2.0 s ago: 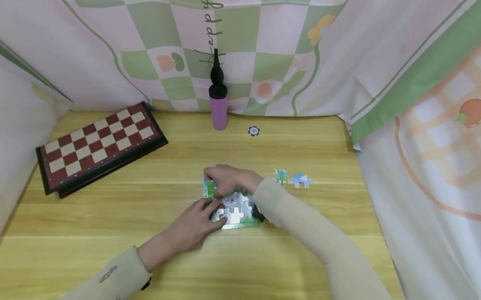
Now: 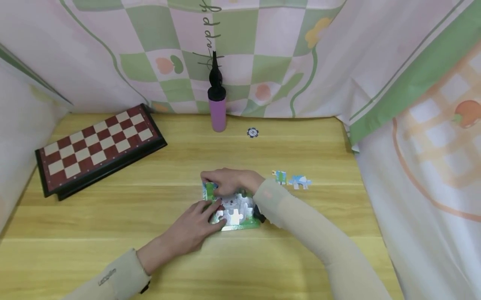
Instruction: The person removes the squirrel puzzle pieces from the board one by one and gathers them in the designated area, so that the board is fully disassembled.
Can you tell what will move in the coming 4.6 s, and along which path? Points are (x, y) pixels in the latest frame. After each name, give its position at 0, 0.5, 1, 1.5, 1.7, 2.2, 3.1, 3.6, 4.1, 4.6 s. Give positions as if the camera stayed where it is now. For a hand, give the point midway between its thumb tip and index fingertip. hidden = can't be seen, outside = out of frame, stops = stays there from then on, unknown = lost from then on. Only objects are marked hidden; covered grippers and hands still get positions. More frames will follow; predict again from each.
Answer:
green tree puzzle piece: (210, 191) (210, 191) (211, 188) (211, 185) (213, 184) (242, 165) (264, 160) stops
right hand: (221, 191) (221, 192) (220, 193) (219, 185) (221, 181) (250, 161) (272, 156) (249, 183) (245, 198) (249, 199)

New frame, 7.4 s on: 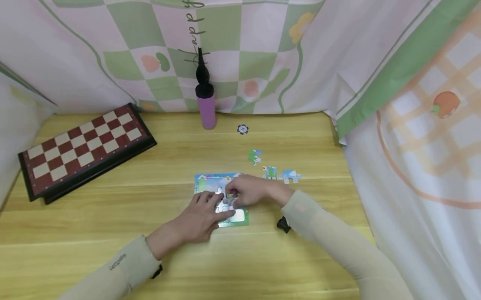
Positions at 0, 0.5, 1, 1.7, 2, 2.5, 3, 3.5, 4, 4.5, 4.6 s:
white and pale green puzzle piece: (232, 197) (234, 195) (235, 188) (261, 171) (277, 169) (278, 156) stops
right hand: (242, 203) (244, 201) (243, 196) (269, 170) (287, 164) (287, 152) (284, 153) (284, 153) (264, 156) (242, 192) (240, 196)

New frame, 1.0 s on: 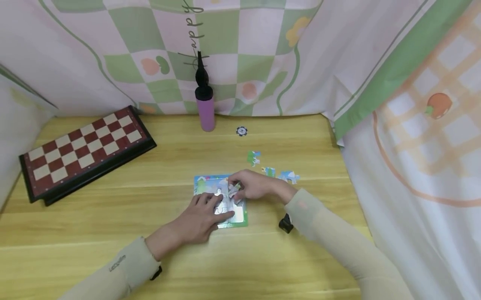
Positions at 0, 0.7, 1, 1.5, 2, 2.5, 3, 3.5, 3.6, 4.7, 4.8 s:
squirrel puzzle board: (220, 201) (220, 201) (220, 201) (220, 201) (220, 201) (220, 201) (220, 201) (214, 197) (215, 196) (212, 192) (212, 191)
white and pale green puzzle piece: (234, 189) (260, 172) (276, 170) (277, 157) stops
left hand: (237, 219) (236, 219) (238, 220) (237, 220) (236, 220) (236, 220) (237, 219) (232, 215) (229, 215) (226, 211) (227, 210)
right hand: (242, 197) (267, 171) (286, 165) (285, 153) (282, 154) (282, 154) (263, 157) (241, 193) (239, 197) (232, 195) (232, 197)

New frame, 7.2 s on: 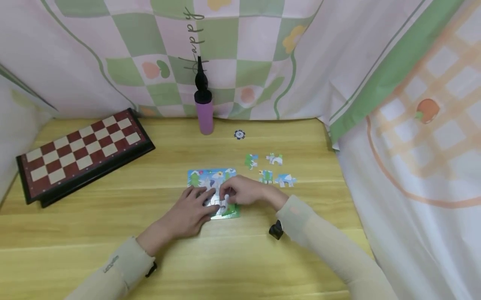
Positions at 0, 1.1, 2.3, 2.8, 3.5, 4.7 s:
green and white corner puzzle piece: (228, 203) (291, 162) stops
gray squirrel puzzle section: (213, 183) (213, 183) (213, 183) (213, 183) (213, 187) (208, 193)
left hand: (226, 212) (226, 213) (226, 213) (227, 214) (222, 208) (214, 214)
right hand: (235, 201) (302, 153) (303, 152) (277, 153) (222, 188) (219, 191)

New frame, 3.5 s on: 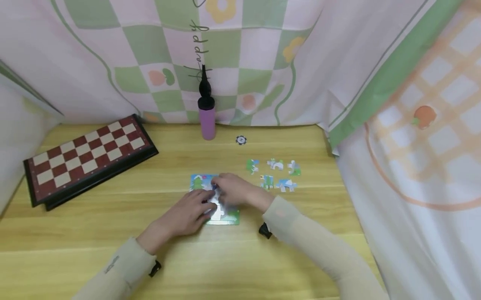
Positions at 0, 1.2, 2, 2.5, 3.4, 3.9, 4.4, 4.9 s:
gray squirrel puzzle section: (215, 191) (210, 197) (212, 194) (212, 196) (220, 189) (256, 182) (303, 185) (308, 191)
left hand: (224, 212) (216, 218) stops
right hand: (224, 192) (220, 195) (221, 196) (220, 196) (227, 181) (264, 174) (313, 177) (315, 184)

